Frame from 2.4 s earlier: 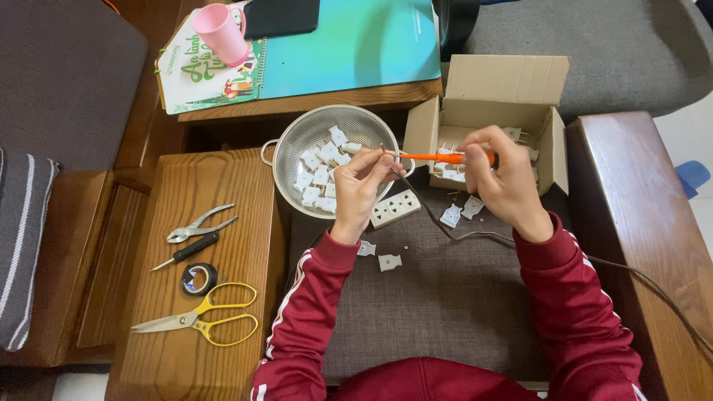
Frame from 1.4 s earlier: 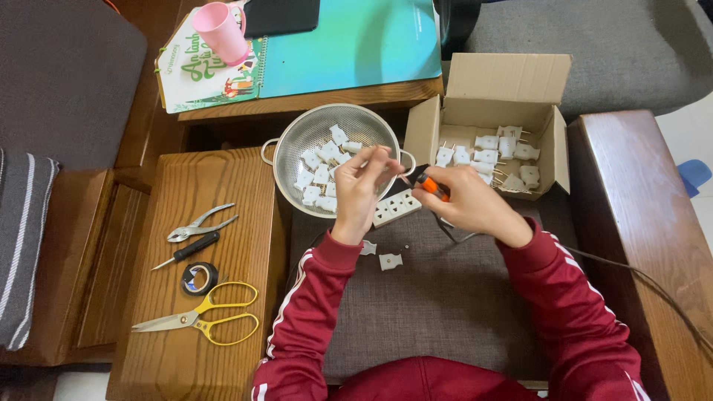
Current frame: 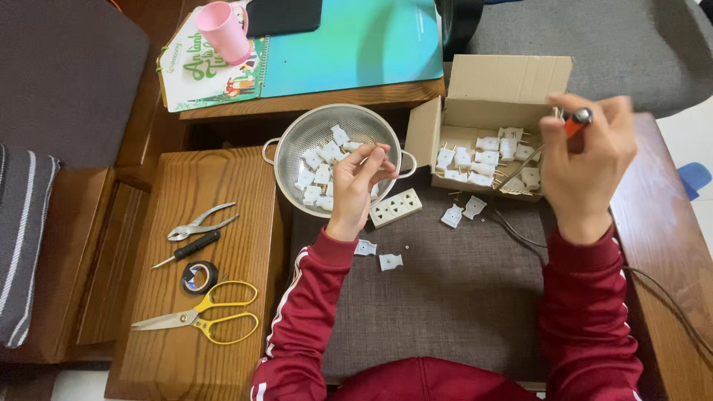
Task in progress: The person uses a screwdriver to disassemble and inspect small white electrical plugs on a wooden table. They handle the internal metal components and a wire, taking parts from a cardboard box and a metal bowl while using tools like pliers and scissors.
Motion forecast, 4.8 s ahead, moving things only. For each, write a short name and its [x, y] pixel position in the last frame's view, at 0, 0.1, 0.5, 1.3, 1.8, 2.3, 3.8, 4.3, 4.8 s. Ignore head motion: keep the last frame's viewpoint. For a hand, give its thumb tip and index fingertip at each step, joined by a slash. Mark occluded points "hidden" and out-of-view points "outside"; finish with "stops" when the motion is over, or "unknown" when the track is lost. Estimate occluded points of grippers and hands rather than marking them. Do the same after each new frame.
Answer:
orange screwdriver: [575, 123] [533, 136] [460, 166] [453, 163] [450, 165] [452, 167] [452, 158] [452, 159] [457, 162]
small brass plug pin: [379, 147] [379, 147] [387, 154] [389, 153] [385, 153] [387, 155] [385, 152] [386, 152] [393, 156]
left hand: [381, 152]/[389, 151] [382, 153]/[390, 153] [388, 159]/[396, 159] [390, 161]/[399, 162] [389, 160]/[397, 160] [392, 161]/[398, 155] [390, 160]/[393, 150] [390, 160]/[393, 150] [396, 163]/[399, 154]
right hand: [553, 109]/[557, 97] [529, 126]/[535, 114] [457, 172]/[468, 158] [456, 166]/[462, 152] [451, 169]/[453, 158] [455, 165]/[456, 159] [463, 153]/[464, 163] [456, 161]/[465, 147] [459, 158]/[461, 149]

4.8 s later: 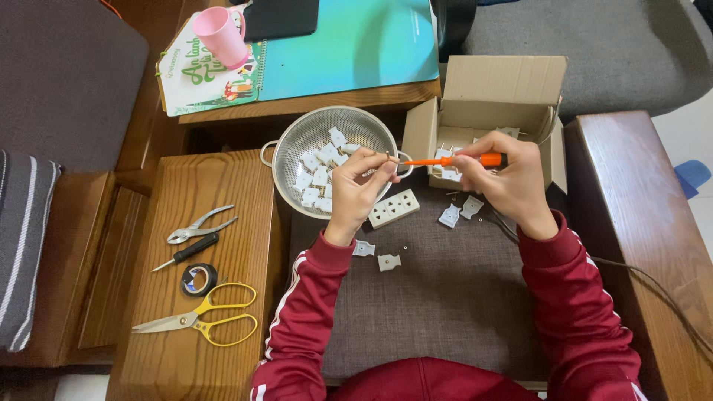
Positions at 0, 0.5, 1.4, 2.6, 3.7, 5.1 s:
orange screwdriver: [452, 162] [452, 165] [434, 192] [439, 181] [470, 154] [458, 156]
small brass plug pin: [389, 157] [403, 162] [414, 167] [405, 162] [373, 147] [392, 153]
left hand: [392, 163]/[394, 154] [408, 172]/[413, 166] [425, 179]/[432, 172] [408, 166]/[409, 160] [376, 152]/[377, 143] [393, 158]/[393, 151]
right hand: [454, 158]/[456, 148] [433, 165]/[428, 156] [423, 175]/[417, 165] [414, 171]/[411, 167] [467, 140]/[464, 136] [462, 144]/[468, 150]

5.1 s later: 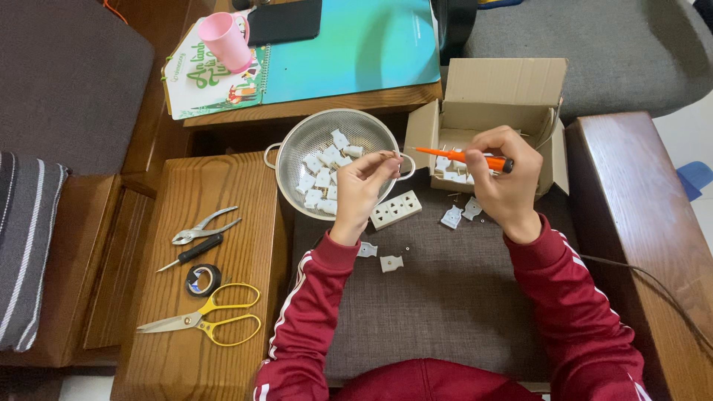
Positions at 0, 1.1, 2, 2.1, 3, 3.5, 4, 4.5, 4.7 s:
orange screwdriver: [460, 157] [443, 185] [453, 171] [456, 170] [453, 169] [454, 156] [445, 157] stops
small brass plug pin: [394, 155] [411, 169] [417, 170] [417, 167] [408, 161] [398, 153] [390, 150] stops
left hand: [396, 160]/[395, 153] [408, 167]/[410, 155] [416, 176]/[419, 169] [412, 172]/[415, 165] [406, 167]/[407, 156] [396, 160]/[396, 151] [389, 158]/[389, 148] stops
right hand: [464, 145]/[469, 151] [420, 180]/[416, 176] [425, 168]/[420, 166] [431, 162]/[422, 162] [483, 141]/[453, 150] [491, 138]/[463, 146] [454, 149]/[462, 149] [453, 151]/[457, 145] [452, 151]/[456, 147]

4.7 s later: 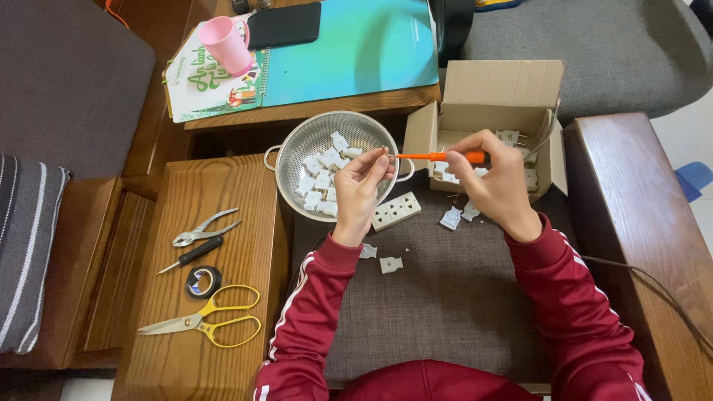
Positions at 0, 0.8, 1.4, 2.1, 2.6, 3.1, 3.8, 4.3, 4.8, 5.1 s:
orange screwdriver: [440, 156] [440, 157] [440, 156] [440, 157] [441, 159] [440, 160] [440, 159] [432, 168] [421, 230] [416, 243]
small brass plug pin: [387, 151] [388, 152] [386, 152] [384, 153] [386, 154] [386, 154] [385, 153] [383, 152] [368, 147] [391, 160]
left hand: [385, 159]/[384, 149] [387, 159]/[386, 150] [385, 158]/[384, 149] [383, 159]/[383, 150] [384, 159]/[384, 151] [384, 159]/[385, 152] [385, 160]/[384, 152] [381, 156]/[380, 149] [365, 151]/[367, 144] [388, 166]/[387, 158]
right hand: [450, 153]/[453, 149] [446, 156]/[450, 148] [449, 152]/[449, 148] [439, 159]/[440, 150] [440, 162]/[442, 151] [441, 161]/[441, 152] [442, 162]/[441, 153] [436, 181]/[431, 170] [424, 238]/[437, 235] [424, 259]/[433, 251]

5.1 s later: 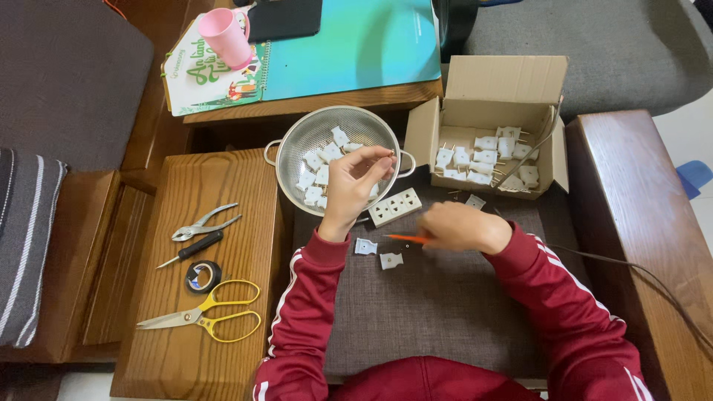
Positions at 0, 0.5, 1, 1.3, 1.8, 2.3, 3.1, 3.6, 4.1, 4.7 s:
orange screwdriver: [417, 238] [396, 277] [399, 283] stops
small brass plug pin: [393, 155] [399, 160] [399, 158] [396, 156] [383, 155] [353, 186] [359, 257] [363, 259] hidden hidden
left hand: [390, 161]/[390, 152] [398, 165]/[398, 155] [396, 164]/[396, 154] [391, 161]/[391, 152] [379, 158]/[379, 149] [347, 186]/[347, 177] [353, 258]/[357, 255] [358, 256]/[357, 252] [391, 265]/[384, 252] [390, 253]/[388, 255]
right hand: [425, 254]/[434, 247] [402, 286]/[410, 266] [413, 250]/[404, 237] [408, 251]/[407, 240] outside outside outside outside [403, 218]/[403, 217] [398, 254]/[399, 248]

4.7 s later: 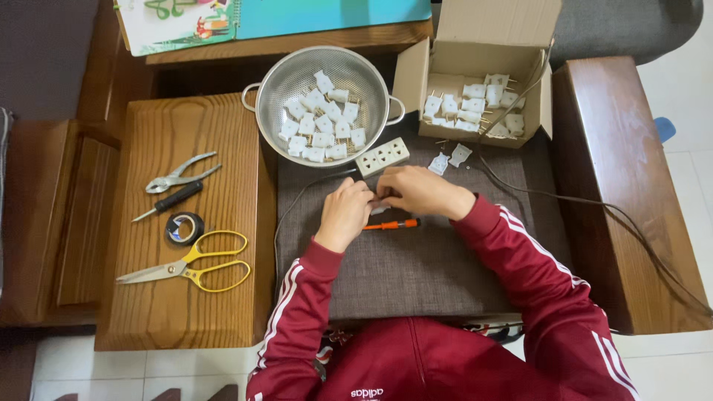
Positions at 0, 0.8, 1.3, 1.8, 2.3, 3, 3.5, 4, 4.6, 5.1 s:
white plug casing half: [380, 207] [380, 207] [376, 208] [304, 178] [295, 164] [306, 161] [294, 129] [347, 179] [475, 302] hidden
left hand: [374, 206]/[372, 208] [376, 191]/[374, 189] [378, 212]/[377, 199] [324, 169]/[317, 167] [292, 161]/[286, 158] [308, 165]/[291, 155] [301, 126]/[284, 112] [459, 297]/[480, 340] [431, 368]/[502, 333] [468, 295]/[467, 383]
right hand: [384, 205]/[384, 199] [380, 193]/[379, 192] [411, 191]/[419, 190] [395, 187]/[396, 180] [344, 211]/[337, 207] [342, 217]/[337, 215] [380, 218]/[371, 218] [372, 215]/[377, 211] [369, 212]/[379, 214] [370, 218]/[371, 212]

